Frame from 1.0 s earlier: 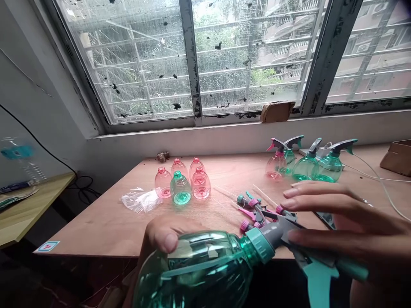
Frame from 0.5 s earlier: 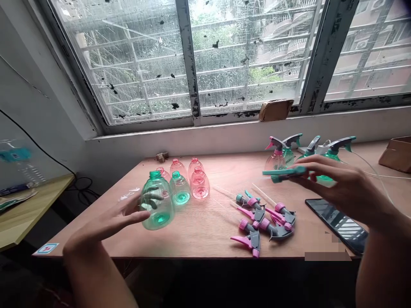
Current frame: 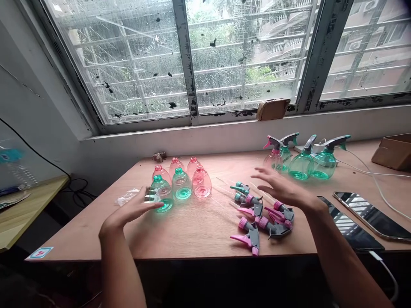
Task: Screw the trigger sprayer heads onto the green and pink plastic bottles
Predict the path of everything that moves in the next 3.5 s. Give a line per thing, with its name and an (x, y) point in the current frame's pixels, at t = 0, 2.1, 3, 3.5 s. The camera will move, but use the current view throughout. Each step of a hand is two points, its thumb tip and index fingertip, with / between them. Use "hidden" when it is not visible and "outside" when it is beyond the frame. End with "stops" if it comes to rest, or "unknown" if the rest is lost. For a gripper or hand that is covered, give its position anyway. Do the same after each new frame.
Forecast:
pink plastic bottle: (272, 161) (203, 229) (190, 188) (190, 188)
pink and grey sprayer head: (272, 142) hidden (262, 206) (262, 206)
green plastic bottle: (182, 185) (182, 185) (180, 173) (179, 169)
left hand: (163, 200)/(158, 190) (203, 225)/(207, 207) (193, 184)/(184, 163) (206, 194)/(201, 166)

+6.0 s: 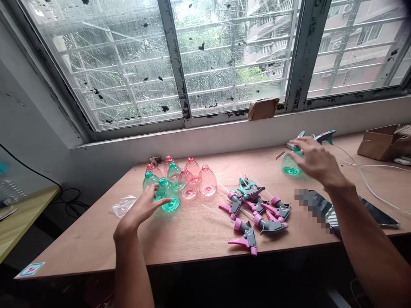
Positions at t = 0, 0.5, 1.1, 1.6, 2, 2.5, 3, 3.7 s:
green plastic bottle: (166, 206) (163, 196) stops
green plastic bottle: (292, 164) (289, 160) (246, 156) (207, 228) (221, 204) (215, 227) (208, 225) (215, 184)
teal and grey sprayer head: (299, 139) (284, 138) (242, 131) (220, 196) (242, 172) (255, 170) (357, 199) (261, 194)
right hand: (286, 150)/(289, 142) (279, 140)/(281, 135) (244, 145)/(246, 143) (221, 199)/(224, 209) (242, 178)/(241, 191) (259, 190)/(250, 192) (357, 188)/(331, 179) (264, 193)/(254, 194)

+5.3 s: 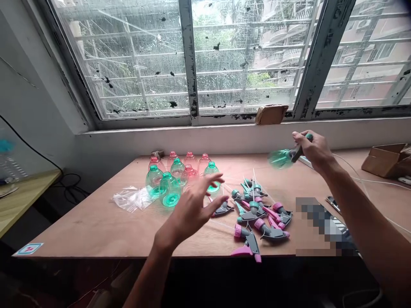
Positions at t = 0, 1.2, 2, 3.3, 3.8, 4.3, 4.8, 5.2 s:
green plastic bottle: hidden (222, 211) (169, 202) (179, 191) stops
left hand: (229, 199)/(227, 177) (233, 234)/(235, 191) (172, 198)/(170, 185) (244, 244)/(242, 213) unknown

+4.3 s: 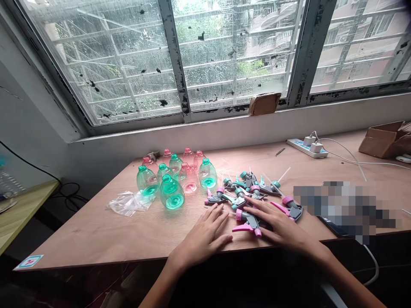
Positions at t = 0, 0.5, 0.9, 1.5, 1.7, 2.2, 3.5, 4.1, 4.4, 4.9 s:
teal and grey sprayer head: hidden hidden hidden hidden hidden (261, 197) (263, 204) (264, 211) (263, 214) (264, 217)
green plastic bottle: (171, 192) (171, 192) (171, 193) (183, 197) (203, 211) (204, 209) (195, 204) (225, 213) (225, 215) (224, 220)
teal and grey sprayer head: hidden hidden hidden (260, 172) (265, 179) (273, 183) stops
left hand: (232, 239)/(234, 214) (193, 200)/(186, 182) (179, 196)/(155, 185) (190, 209)/(169, 189) (208, 222)/(194, 197) (208, 219)/(192, 199) (180, 202)/(195, 201) (221, 227)/(209, 194) (220, 227)/(211, 199) (220, 241)/(209, 200)
right hand: (257, 227)/(241, 210) (258, 224)/(241, 211) (244, 224)/(237, 204) (267, 195)/(264, 187) (271, 195)/(273, 194) (258, 202)/(256, 188) (264, 209)/(259, 195) (255, 210)/(255, 205) (254, 213)/(255, 210) (250, 221)/(249, 213)

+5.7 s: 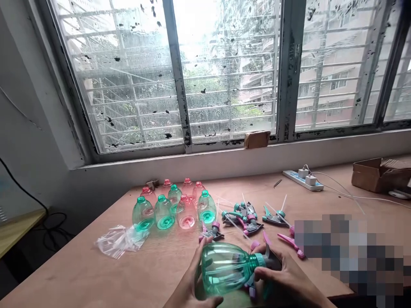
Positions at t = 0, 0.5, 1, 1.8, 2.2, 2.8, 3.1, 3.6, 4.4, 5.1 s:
left hand: (218, 301)/(208, 236) (222, 293)/(209, 236) (213, 276)/(207, 236) (226, 305)/(213, 239) (218, 285)/(211, 238) (230, 307)/(211, 236) (228, 304)/(211, 237) outside/(207, 235) (219, 290)/(208, 237) (223, 297)/(208, 237)
right hand: (254, 270)/(256, 261) (253, 271)/(254, 259) (254, 270)/(254, 260) (255, 270)/(255, 260) (255, 271)/(254, 262) (255, 270)/(255, 262) (255, 270)/(255, 261) (254, 269)/(254, 260) (256, 274)/(256, 262) (262, 262)/(260, 261)

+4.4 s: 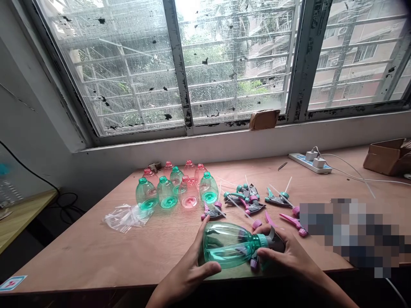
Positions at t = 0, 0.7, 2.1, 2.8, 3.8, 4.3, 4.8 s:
left hand: (218, 264)/(208, 217) (222, 270)/(208, 216) (213, 257)/(211, 218) (215, 255)/(206, 214) (222, 270)/(205, 215) (222, 270)/(211, 216) (225, 293)/(212, 218)
right hand: (255, 250)/(255, 239) (262, 240)/(260, 239) (259, 236)/(256, 238) (262, 239)/(258, 238) (262, 235)/(260, 240) stops

